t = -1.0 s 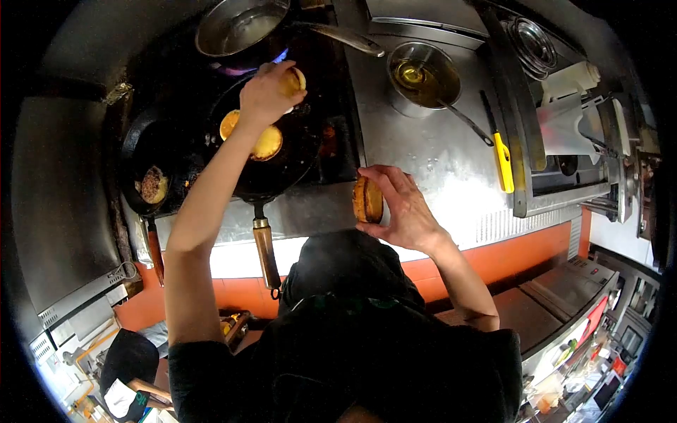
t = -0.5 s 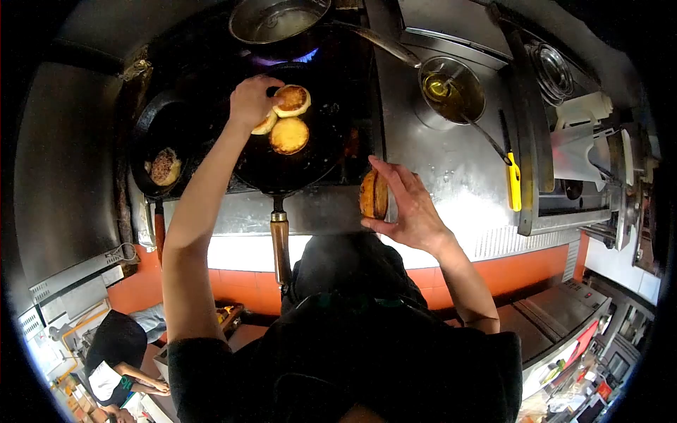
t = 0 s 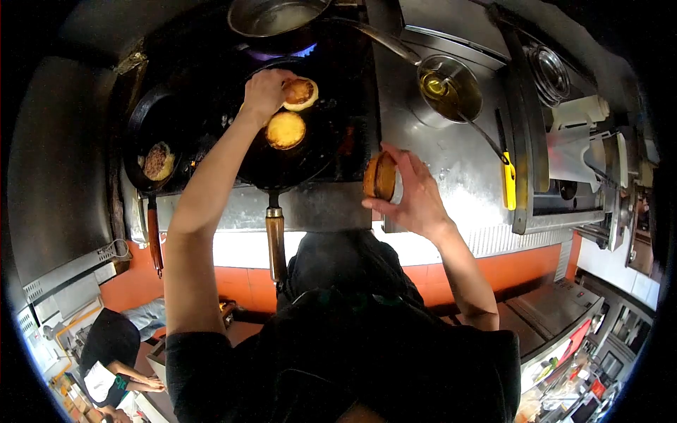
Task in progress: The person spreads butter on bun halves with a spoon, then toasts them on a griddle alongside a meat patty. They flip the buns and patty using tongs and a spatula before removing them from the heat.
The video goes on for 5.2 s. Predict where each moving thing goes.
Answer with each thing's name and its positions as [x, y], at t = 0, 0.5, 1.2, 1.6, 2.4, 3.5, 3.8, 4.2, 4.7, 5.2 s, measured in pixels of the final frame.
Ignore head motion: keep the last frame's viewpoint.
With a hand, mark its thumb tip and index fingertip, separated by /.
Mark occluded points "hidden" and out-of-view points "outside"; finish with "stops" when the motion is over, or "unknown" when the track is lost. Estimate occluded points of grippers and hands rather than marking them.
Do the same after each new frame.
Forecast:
toasted bun half with dark rim: [380, 178] [288, 90] stops
golden sesame bun top: [285, 130] [285, 130] [285, 130] [285, 130] [284, 130] [248, 130] [242, 114] [248, 119] [255, 122] [255, 122]
left hand: [290, 88]/[292, 77] [214, 133]/[207, 127] [266, 120]/[262, 92] [238, 114]/[231, 101] [286, 148]/[259, 110] [212, 137]/[233, 131] [191, 183]/[199, 174] [218, 211]/[222, 203] [232, 239]/[238, 233] [293, 257]/[297, 252]
right hand: [367, 204]/[384, 143] [299, 102]/[272, 67] [330, 153]/[303, 101] [369, 199]/[367, 150] [342, 189]/[346, 154] [245, 156]/[233, 105] [250, 120]/[220, 95] [227, 123]/[223, 96] [227, 94]/[251, 76] [285, 149]/[279, 117]

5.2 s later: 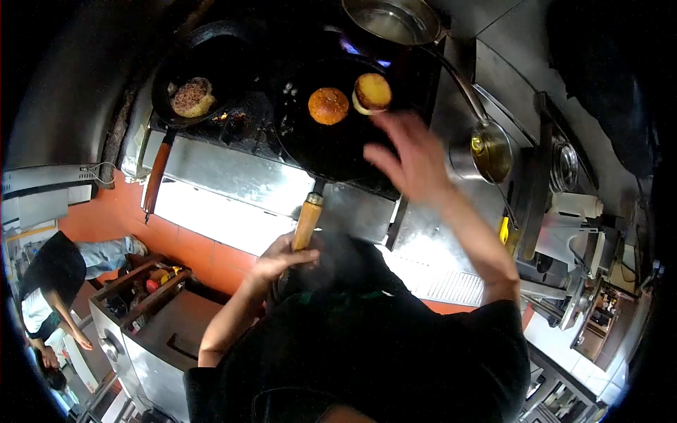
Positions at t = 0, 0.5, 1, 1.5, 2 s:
black frying pan with wooden handle: [341, 122] [347, 142] [397, 217] [446, 332] outside
toasted bun half with dark rim: [372, 91] [379, 115] [434, 198] [465, 338] outside
pale-sided toasted bun half: [367, 108] [372, 130] [421, 208] [449, 338] outside
golden sesame bun top: [328, 106] [331, 124] [388, 183] [466, 318] outside
left hand: [314, 249]/[315, 245] [295, 272]/[289, 266] [284, 309]/[281, 301] [350, 343]/[352, 337] [293, 422]/[300, 418]
right hand: [369, 147]/[375, 116] [354, 297]/[359, 290] [330, 325]/[336, 321] [324, 367]/[325, 369] [259, 376]/[259, 374]

